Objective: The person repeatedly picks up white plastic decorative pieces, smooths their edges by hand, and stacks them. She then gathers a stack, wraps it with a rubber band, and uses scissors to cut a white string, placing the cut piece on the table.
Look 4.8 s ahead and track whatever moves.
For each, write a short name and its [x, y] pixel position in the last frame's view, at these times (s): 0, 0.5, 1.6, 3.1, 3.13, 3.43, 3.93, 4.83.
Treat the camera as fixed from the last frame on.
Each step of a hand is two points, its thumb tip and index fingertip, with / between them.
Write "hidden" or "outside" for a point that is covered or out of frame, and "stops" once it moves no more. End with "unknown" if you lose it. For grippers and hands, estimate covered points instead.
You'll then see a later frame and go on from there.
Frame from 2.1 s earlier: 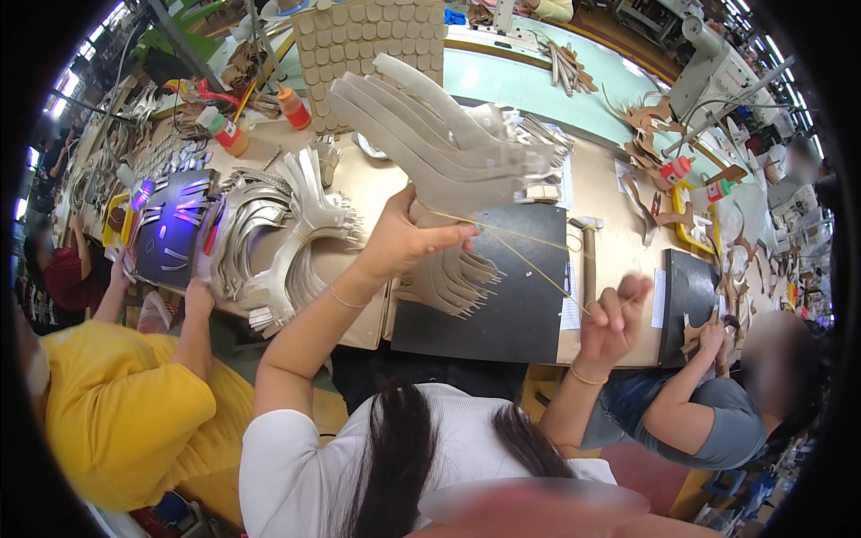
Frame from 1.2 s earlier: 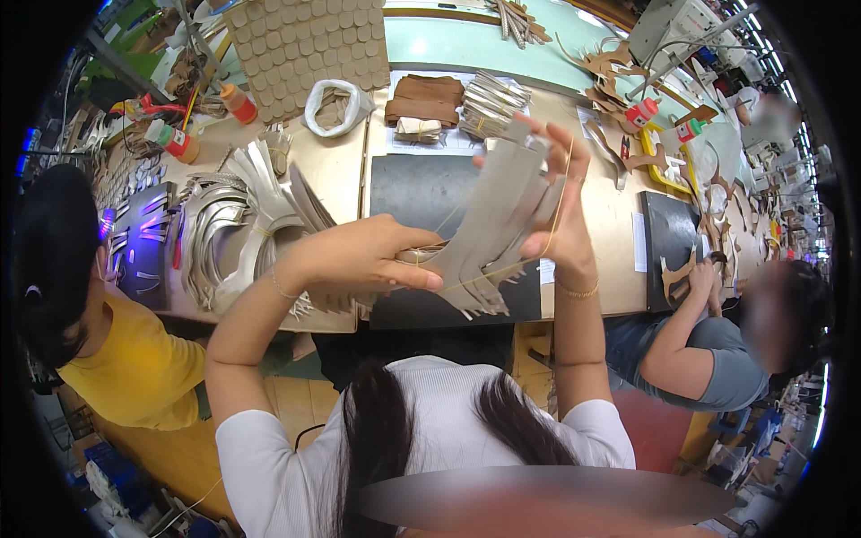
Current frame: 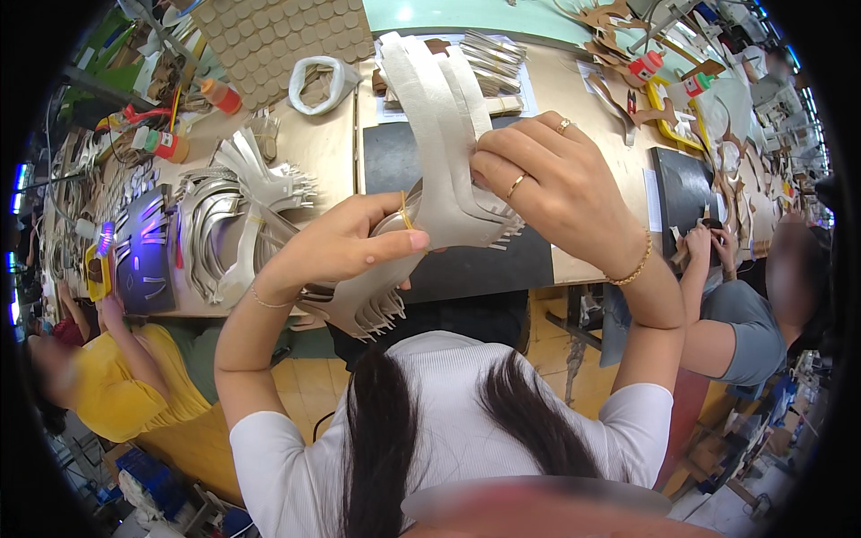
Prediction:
large bundle of curved white pieces: [414, 219] [411, 226] [395, 222] [403, 265] [402, 265] [369, 217] [245, 260] [258, 222]
yellow rubber band: [405, 213] [405, 220] [374, 255] [341, 238] [340, 236] [381, 228] [244, 264] [252, 221]
left hand: [426, 237]/[435, 227] [424, 248]/[434, 233] [410, 255]/[402, 221] [392, 257]/[374, 208] [391, 256]/[371, 210] [400, 234]/[345, 184] [265, 262]/[255, 236] [260, 232]/[217, 212]
right hand: [503, 183]/[497, 164] [519, 155]/[523, 147] [503, 288]/[512, 284] [517, 239]/[525, 230] [525, 240]/[531, 231] [535, 234]/[560, 220] [474, 232]/[467, 228] [451, 248]/[441, 236]

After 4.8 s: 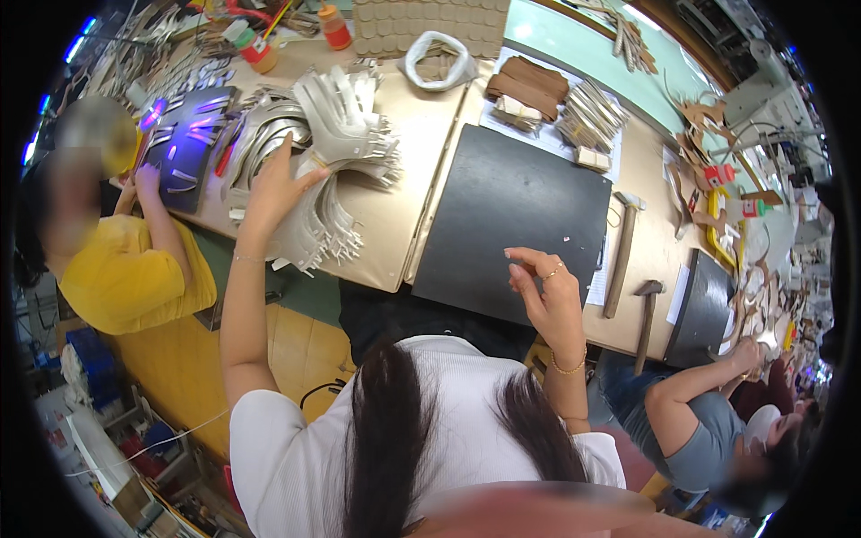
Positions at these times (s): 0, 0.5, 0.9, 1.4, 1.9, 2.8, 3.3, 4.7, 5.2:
small stack of beige tabs: [517, 113] [517, 113] [523, 118] [510, 159] [494, 232] [488, 287] [498, 273] [507, 271] [500, 262]
yellow rubber band: [518, 113] [518, 113] [517, 129] [516, 153] [503, 226] [553, 275] [591, 268] [620, 221] [620, 221]
left hand: [325, 175]/[286, 137] [447, 134]/[444, 99] [512, 122]/[524, 103] [511, 137]/[515, 142] [478, 208]/[505, 192] [488, 282]/[514, 258] [499, 281]/[506, 248] [507, 270]/[528, 259] [498, 252]/[519, 248]

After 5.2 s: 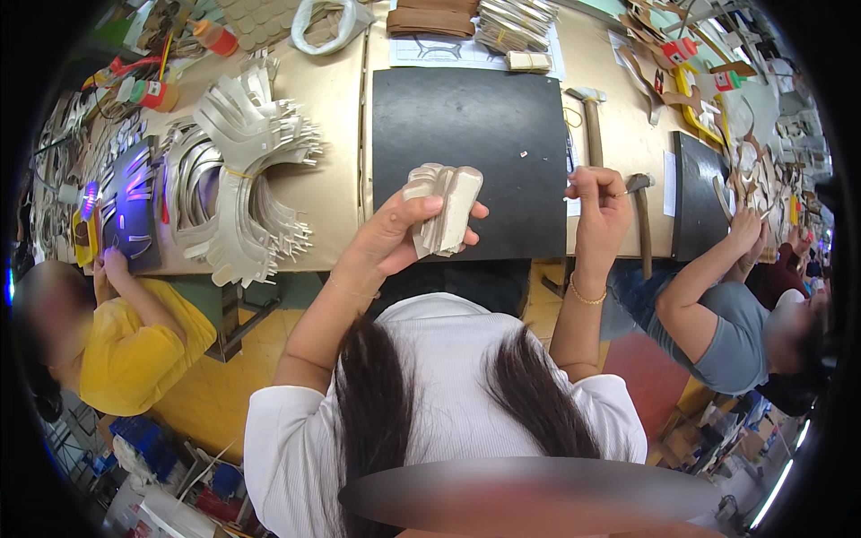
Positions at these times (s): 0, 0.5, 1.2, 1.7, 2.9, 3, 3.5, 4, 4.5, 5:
small stack of beige tabs: [444, 207] [454, 211] [446, 212] [441, 203] [439, 209] [438, 209] [438, 204] [428, 194] [423, 201] [450, 198]
left hand: [435, 198]/[466, 183] [474, 240]/[471, 187] [465, 237]/[466, 183] [444, 201]/[455, 170] [435, 222]/[449, 177] [441, 224]/[450, 179] [439, 184]/[452, 168] [431, 181]/[420, 145] [425, 192]/[450, 171] [467, 176]/[459, 172]
right hand: [580, 169]/[581, 181] [495, 224]/[502, 182] [483, 243]/[481, 209] [489, 239]/[502, 213] [474, 218]/[462, 175] [472, 218]/[458, 177] [473, 220]/[473, 192] [478, 211]/[463, 175] [507, 230]/[493, 202] [476, 211]/[475, 193]

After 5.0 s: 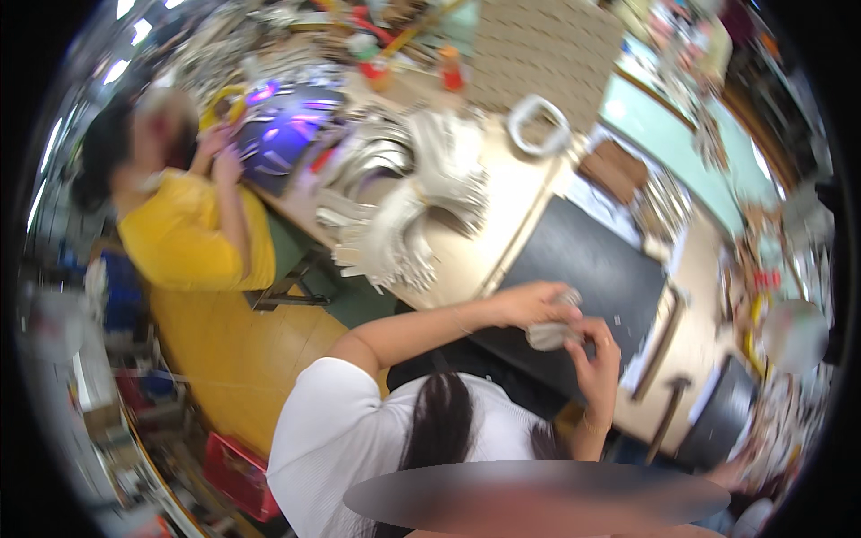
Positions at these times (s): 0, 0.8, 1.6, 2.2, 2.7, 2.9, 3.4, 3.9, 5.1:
small stack of beige tabs: [554, 323] [581, 300] [564, 291] [571, 249] [580, 238] stops
purple thread snips: [646, 340] [646, 340] [646, 340] [646, 340] [643, 328] [641, 331] [641, 331] [661, 350] hidden
left hand: [576, 314]/[568, 308] [560, 315]/[579, 284] [554, 306]/[570, 273] [566, 267]/[584, 226] [586, 246]/[593, 211] [584, 245]/[592, 214] [582, 249]/[590, 222] [584, 249]/[591, 221] [309, 344]/[300, 343]
right hand: [567, 343]/[575, 330] [577, 320]/[594, 303] [580, 305]/[594, 281] [618, 323]/[625, 301] [635, 344]/[642, 342] [640, 345]/[644, 339] [636, 342]/[641, 340] [667, 352]/[666, 346] [691, 323]/[697, 326]

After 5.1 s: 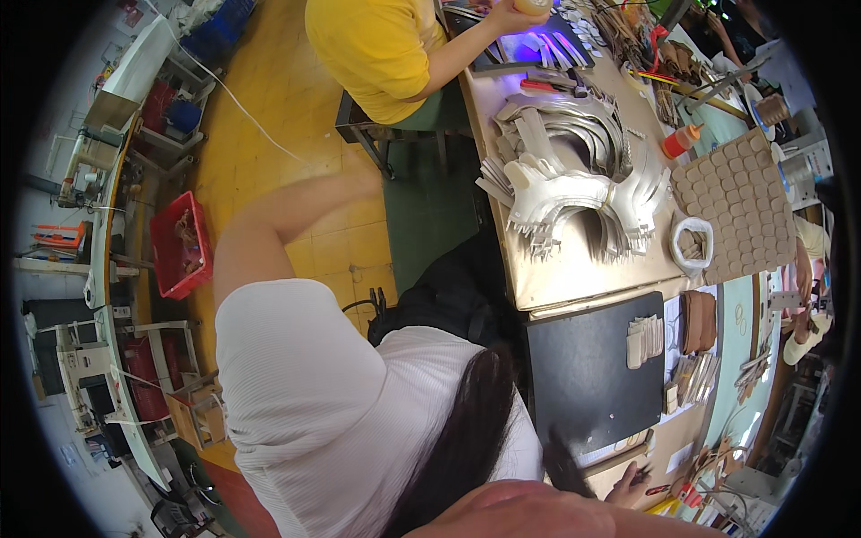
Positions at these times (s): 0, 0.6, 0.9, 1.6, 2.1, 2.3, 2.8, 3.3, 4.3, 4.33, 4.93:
purple thread snips: hidden hidden [565, 395] [596, 414] [599, 410] [598, 410] [602, 411] [603, 414] [597, 428] [598, 428] [607, 431]
long white string: [249, 118] [258, 117] [304, 116] [350, 146] [385, 169] [399, 179] [382, 185] hidden hidden hidden hidden
left hand: [369, 199]/[361, 191] [342, 202]/[338, 201] [413, 239]/[409, 235] [434, 246]/[428, 248] [440, 243]/[435, 245] [435, 240]/[430, 244] [429, 237]/[424, 241] [461, 240]/[455, 244] [457, 240]/[452, 244] stops
right hand: [634, 466]/[633, 472] [623, 435]/[623, 431] [552, 387]/[553, 380] [600, 395]/[590, 403] [600, 395]/[591, 401] [600, 393]/[592, 400] [602, 391]/[587, 403] [601, 394]/[589, 404] [598, 403]/[603, 404] [598, 402]/[603, 404] [607, 411]/[608, 405]

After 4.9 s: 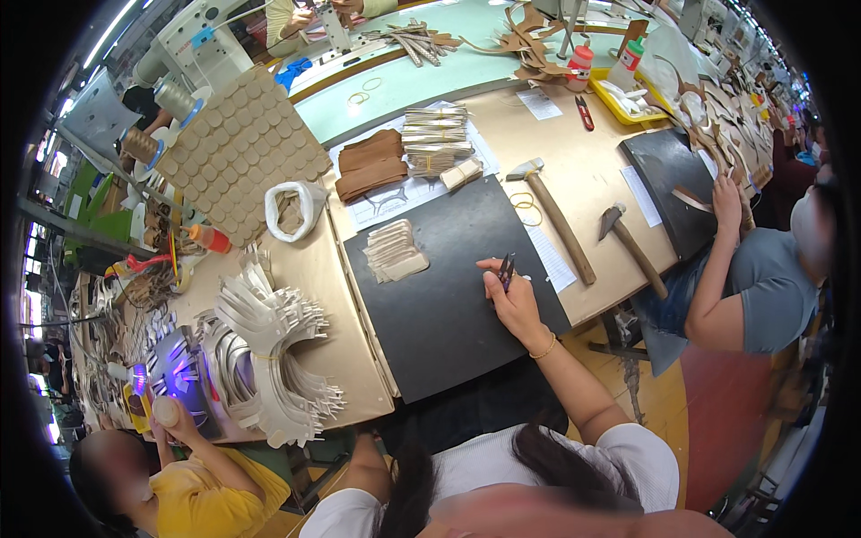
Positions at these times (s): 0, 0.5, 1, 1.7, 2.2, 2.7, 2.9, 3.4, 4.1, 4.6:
purple thread snips: [506, 272] [507, 277] [483, 308] [486, 286] [564, 232] [576, 227] [586, 227] [583, 227] [634, 218] [645, 229]
long white string: hidden hidden [373, 356] [441, 321] [410, 365] [475, 380] [502, 395] [494, 383] [571, 285] [598, 283]
left hand: [374, 415]/[380, 417] [367, 441]/[371, 445] [377, 365]/[390, 361] [428, 343]/[430, 338] [227, 456]/[226, 451] [160, 451]/[158, 447] [157, 453]/[153, 449] [154, 458]/[151, 455] [432, 435]/[435, 431] [519, 385]/[516, 384]
right hand: [485, 274]/[481, 266] [485, 276]/[480, 269] [463, 306]/[451, 309] [460, 292]/[455, 300] [554, 221]/[548, 224] [574, 211]/[569, 212] [583, 211]/[577, 213] [580, 211]/[577, 214] [611, 205]/[603, 195] [618, 223]/[608, 213]

